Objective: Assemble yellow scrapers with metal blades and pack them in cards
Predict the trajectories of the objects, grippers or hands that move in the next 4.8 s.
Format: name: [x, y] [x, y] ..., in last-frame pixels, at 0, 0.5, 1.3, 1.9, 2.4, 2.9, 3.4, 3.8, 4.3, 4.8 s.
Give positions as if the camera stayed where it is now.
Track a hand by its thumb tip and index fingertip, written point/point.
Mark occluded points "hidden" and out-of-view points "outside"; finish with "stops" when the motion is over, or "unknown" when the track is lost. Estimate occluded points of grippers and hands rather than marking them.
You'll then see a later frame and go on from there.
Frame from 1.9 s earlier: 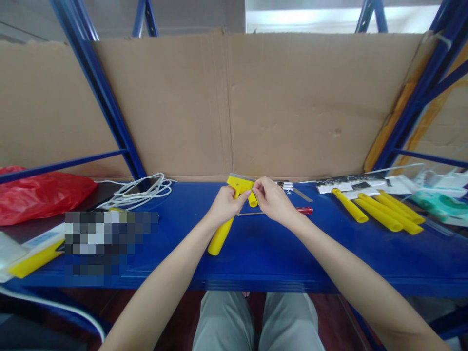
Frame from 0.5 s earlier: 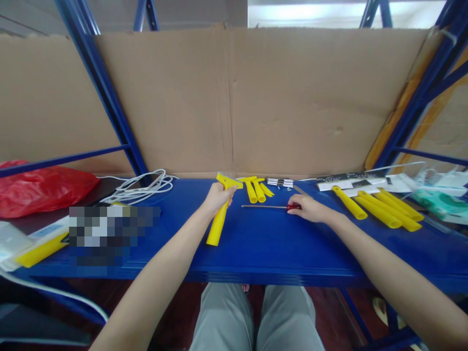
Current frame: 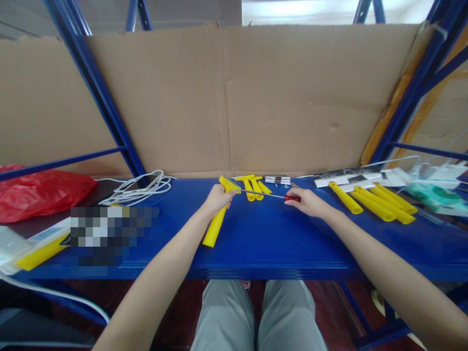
right hand: [285, 200]/[287, 201] [286, 200]/[287, 201] [286, 199]/[288, 199] [286, 195]/[286, 195] [285, 197]/[286, 197] [288, 199]/[287, 199] [281, 210]/[287, 208] [284, 203]/[288, 207] stops

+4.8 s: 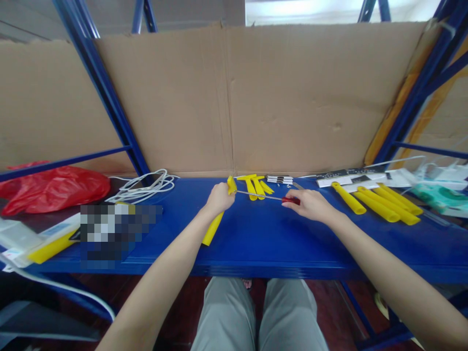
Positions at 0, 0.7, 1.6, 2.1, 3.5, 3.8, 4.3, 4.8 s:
yellow scraper: [221, 212] [221, 211] [224, 210] [225, 210] [228, 211] [229, 211] [231, 211] [233, 210]
left hand: [232, 193]/[231, 194] [233, 194]/[232, 197] [235, 196]/[238, 195] [236, 198]/[239, 198] [242, 196]/[244, 192] [244, 198]/[244, 192] [243, 200]/[241, 188] [243, 200]/[236, 184]
right hand: [284, 201]/[287, 201] [284, 205]/[285, 201] [287, 202]/[289, 199] [288, 203]/[289, 199] [285, 202]/[289, 208] [286, 204]/[289, 210] [286, 206]/[286, 204] [289, 185]/[283, 185]

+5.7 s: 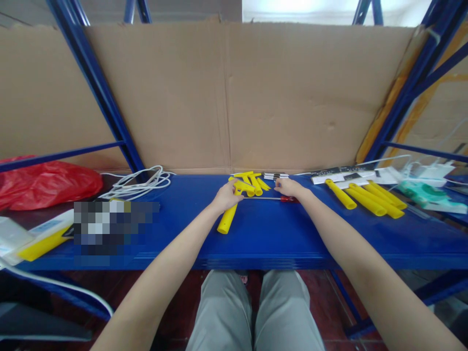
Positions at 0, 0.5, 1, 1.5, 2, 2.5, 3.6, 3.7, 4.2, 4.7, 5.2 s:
left hand: [242, 196]/[237, 181] [244, 197]/[239, 179] [247, 195]/[241, 173] [247, 196]/[241, 174] [247, 198]/[243, 176] [245, 197]/[241, 177] [245, 198]/[243, 179] [246, 198]/[243, 179] [245, 196]/[242, 179] [244, 195]/[239, 178] [244, 195]/[252, 184]
right hand: [276, 188]/[275, 187] [275, 184]/[272, 187] [255, 186]/[254, 188] [255, 188]/[254, 190] [257, 186]/[254, 188] [260, 187]/[251, 188] [257, 187]/[254, 189] [257, 187]/[254, 189] [255, 187]/[253, 190] [257, 187]/[249, 185] [256, 180]/[252, 181]

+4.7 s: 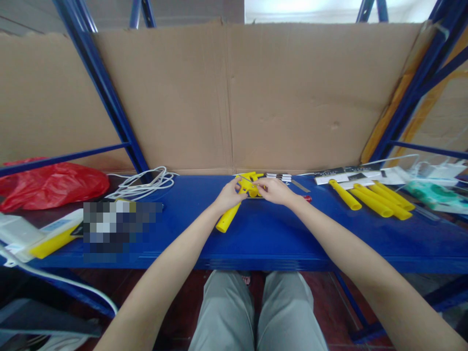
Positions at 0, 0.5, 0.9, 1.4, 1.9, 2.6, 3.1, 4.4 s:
left hand: [246, 195]/[242, 178] [247, 196]/[254, 184] [247, 199]/[255, 186] [250, 190]/[247, 177] [251, 186]/[245, 175] [251, 188]/[252, 178] [254, 192]/[253, 183] [258, 194]/[260, 188]
right hand: [260, 187]/[251, 186] [258, 181]/[255, 181] [258, 182]/[255, 182] [280, 173]/[275, 172] [292, 187]/[288, 181] [290, 189]/[286, 189] [294, 191]/[290, 194] [253, 183]/[257, 185]

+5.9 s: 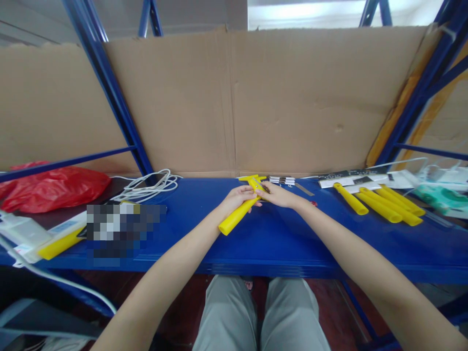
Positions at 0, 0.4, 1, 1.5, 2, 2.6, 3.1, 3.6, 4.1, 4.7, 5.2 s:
yellow scraper: [241, 210] [240, 205] [236, 202] [239, 204] [240, 207] [240, 206] [239, 206] [235, 207] [233, 208] stops
red-handled screwdriver: [280, 203] [280, 203] [277, 202] [283, 195] [283, 187] [283, 186] [282, 183] [278, 182] [276, 187] stops
left hand: [258, 196]/[260, 189] [250, 189]/[251, 182] [242, 186]/[240, 179] [247, 189]/[244, 182] [252, 192]/[248, 184] [252, 191]/[248, 184] [250, 191]/[246, 183] [244, 193]/[242, 184] [239, 195]/[239, 186] stops
right hand: [255, 190]/[253, 189] [282, 201]/[288, 201] [288, 207]/[289, 206] [294, 201]/[297, 196] [293, 195]/[298, 191] [294, 193]/[299, 191] [296, 187]/[297, 186] [294, 184]/[292, 184] [290, 191]/[288, 190] [289, 193]/[292, 194] [286, 193]/[290, 195]

